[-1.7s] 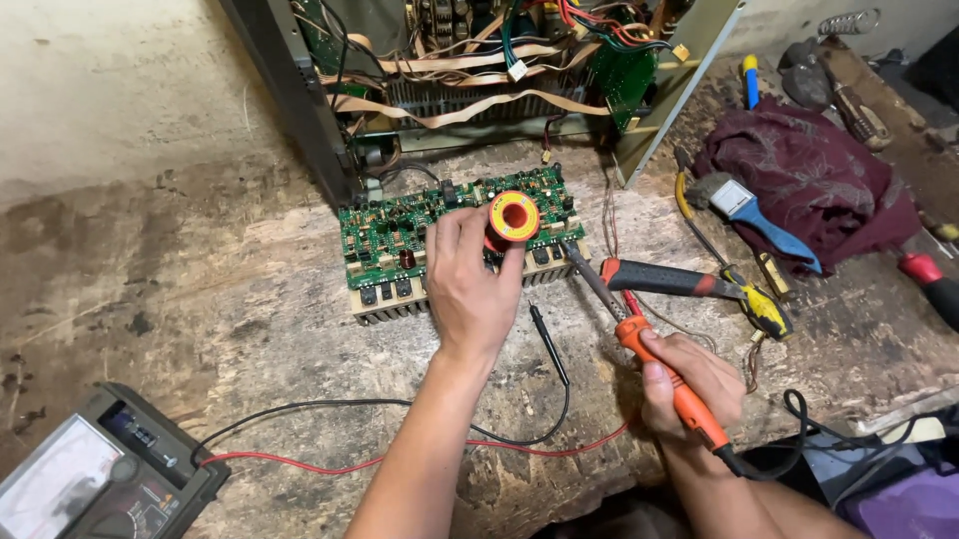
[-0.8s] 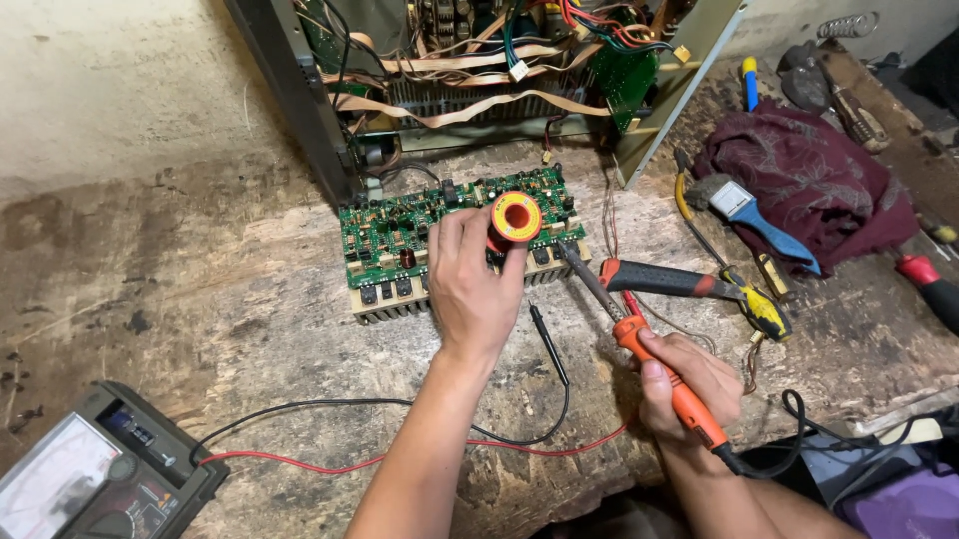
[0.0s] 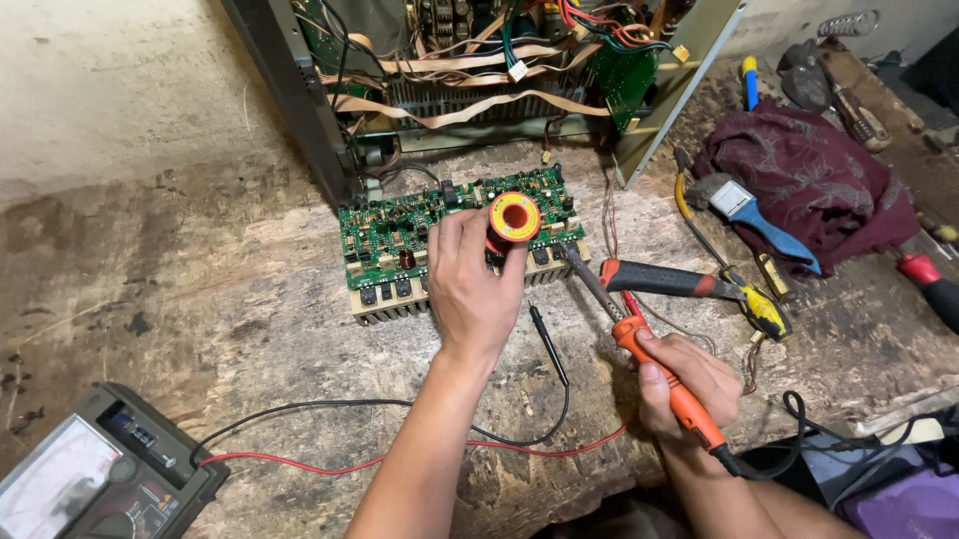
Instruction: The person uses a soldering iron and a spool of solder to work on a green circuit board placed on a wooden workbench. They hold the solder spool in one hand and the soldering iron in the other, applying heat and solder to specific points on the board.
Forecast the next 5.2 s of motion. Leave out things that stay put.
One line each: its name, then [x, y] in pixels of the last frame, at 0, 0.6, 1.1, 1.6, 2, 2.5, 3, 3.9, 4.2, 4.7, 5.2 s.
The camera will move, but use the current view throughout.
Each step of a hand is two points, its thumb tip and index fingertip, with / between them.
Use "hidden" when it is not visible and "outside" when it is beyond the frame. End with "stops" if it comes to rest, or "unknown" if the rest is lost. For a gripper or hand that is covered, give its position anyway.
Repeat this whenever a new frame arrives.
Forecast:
orange-handled soldering iron: [640, 341] [872, 206] [667, 261] [682, 268] [703, 320] [673, 331] [669, 343] [635, 342] [641, 340] [661, 344] [656, 339]
red solder spool with yellow label: [512, 220] [506, 218] [568, 252] [552, 264] [501, 229] [520, 237] [525, 242] [523, 241] [518, 237] [522, 240] [529, 242]
left hand: [522, 236]/[490, 216] [543, 238]/[516, 210] [612, 291]/[591, 260] [580, 292]/[557, 254] [501, 225]/[478, 208] [524, 235]/[494, 217] [528, 236]/[500, 220] [526, 247]/[501, 221] [516, 244]/[497, 219] [519, 248]/[498, 220] [528, 247]/[508, 223]
right hand: [654, 362]/[647, 340] [858, 220]/[877, 198] [633, 282]/[656, 271] [654, 295]/[675, 290] [734, 346]/[740, 326] [703, 357]/[706, 342] [704, 363]/[694, 345] [652, 366]/[653, 351] [664, 365]/[662, 350] [689, 370]/[687, 353] [682, 365]/[682, 348]

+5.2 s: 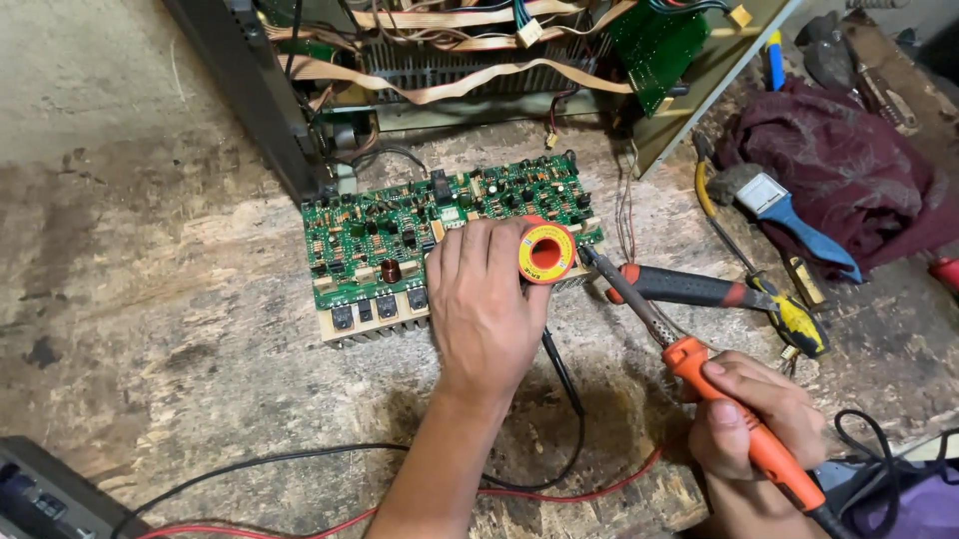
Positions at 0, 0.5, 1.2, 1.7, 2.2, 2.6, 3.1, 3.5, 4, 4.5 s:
orange-handled soldering iron: [694, 367] [676, 374] [664, 385] [663, 384] [670, 381] [678, 377] [677, 377] [685, 379] [746, 339] [766, 339]
red solder spool with yellow label: [545, 252] [548, 253] [553, 256] [554, 254] [549, 249] [550, 251] [554, 252] [548, 249] [646, 331] [659, 339]
left hand: [543, 257]/[520, 228] [544, 259]/[521, 228] [539, 265]/[527, 233] [538, 264]/[525, 233] [539, 270]/[519, 228] [542, 268]/[521, 229] [544, 268]/[526, 230] [546, 263]/[517, 228] [683, 355]/[647, 312] [685, 392]/[666, 338]
right hand: [729, 402]/[724, 378] [696, 409]/[690, 385] [676, 418]/[668, 398] [668, 429]/[665, 395] [686, 418]/[678, 389] [693, 414]/[687, 388] [695, 412]/[688, 386] [705, 421]/[700, 389] [711, 370]/[736, 352] [737, 357]/[765, 352]

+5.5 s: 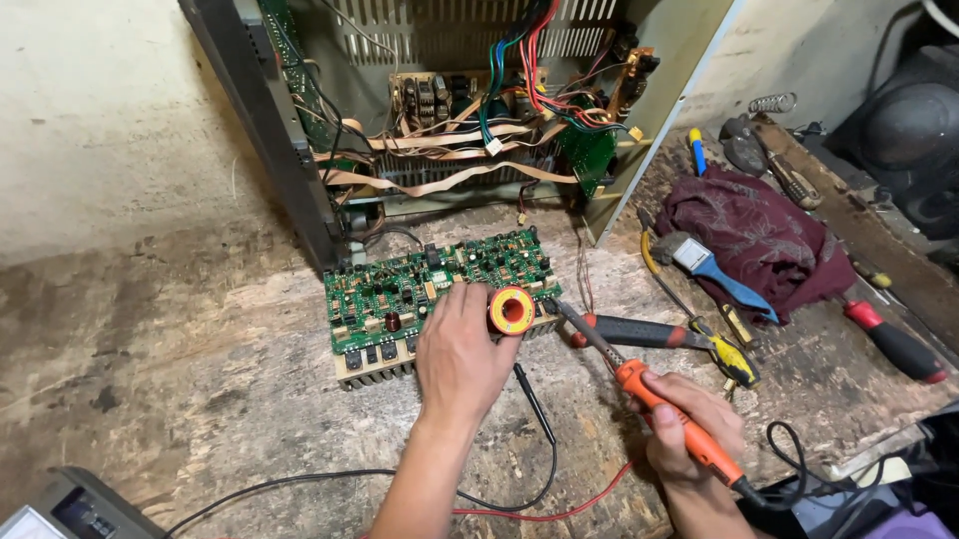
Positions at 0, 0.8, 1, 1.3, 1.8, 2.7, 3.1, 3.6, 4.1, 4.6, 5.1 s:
orange-handled soldering iron: [638, 382] [615, 393] [613, 396] [611, 393] [616, 391] [627, 388] [624, 385] [619, 388] [617, 392] [620, 388] [624, 386]
red solder spool with yellow label: [511, 311] [516, 307] [519, 309] [518, 308] [522, 310] [522, 307] [528, 310] [531, 310] [532, 309] [521, 305] [520, 304]
left hand: [517, 326]/[489, 299] [524, 322]/[493, 297] [524, 325]/[495, 297] [524, 324]/[494, 295] [527, 330]/[497, 293] [525, 325]/[498, 292] [532, 318]/[506, 293] [529, 321]/[506, 292] [531, 319]/[508, 290] [525, 312]/[500, 288] [521, 309]/[498, 288]
right hand: [665, 408]/[655, 379] [619, 420]/[614, 399] [621, 422]/[612, 407] [617, 420]/[610, 400] [624, 420]/[617, 395] [641, 418]/[633, 391] [639, 415]/[630, 389] [629, 418]/[620, 393] [622, 419]/[615, 396] [631, 419]/[624, 392] [639, 414]/[628, 388]

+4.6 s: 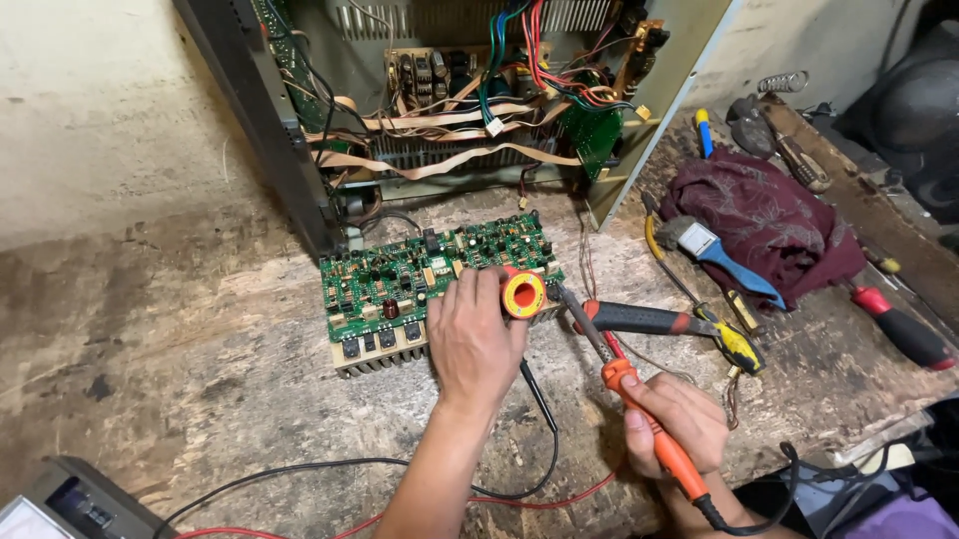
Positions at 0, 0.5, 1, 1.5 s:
orange-handled soldering iron: [623, 380] [627, 379] [631, 377] outside
red solder spool with yellow label: [521, 295] [521, 293] [517, 294] [461, 296]
left hand: [525, 302]/[500, 277] [522, 298]/[498, 277] [524, 298]/[496, 276] [494, 286]/[444, 275]
right hand: [634, 412]/[627, 385] [642, 407]/[631, 381] [645, 406]/[636, 381] outside

